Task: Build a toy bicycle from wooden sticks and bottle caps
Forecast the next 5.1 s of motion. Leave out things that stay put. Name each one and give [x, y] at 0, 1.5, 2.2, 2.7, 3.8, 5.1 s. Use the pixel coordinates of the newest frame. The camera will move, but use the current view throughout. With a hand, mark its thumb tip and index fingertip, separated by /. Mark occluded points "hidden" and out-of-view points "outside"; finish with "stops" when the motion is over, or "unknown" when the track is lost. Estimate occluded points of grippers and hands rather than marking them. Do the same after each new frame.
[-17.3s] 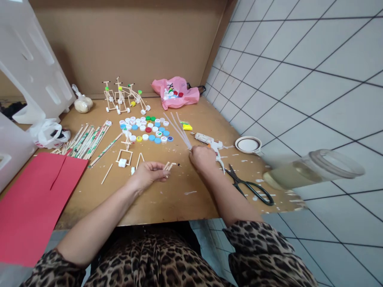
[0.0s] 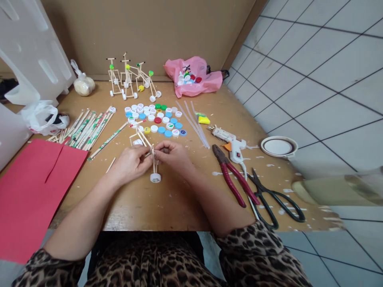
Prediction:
triangular stick frame with two cap wheels: [155, 167] [150, 161] stops
left hand: [152, 155]/[153, 162] [149, 153]/[148, 162] [147, 156]/[155, 154] [153, 154]/[154, 151] [153, 152]/[153, 150] [130, 138]/[129, 139]
right hand: [147, 151]/[155, 152] [153, 150]/[152, 153] [153, 152]/[153, 152] [153, 152]/[152, 149] [147, 149]/[149, 149] [149, 149]/[148, 148]

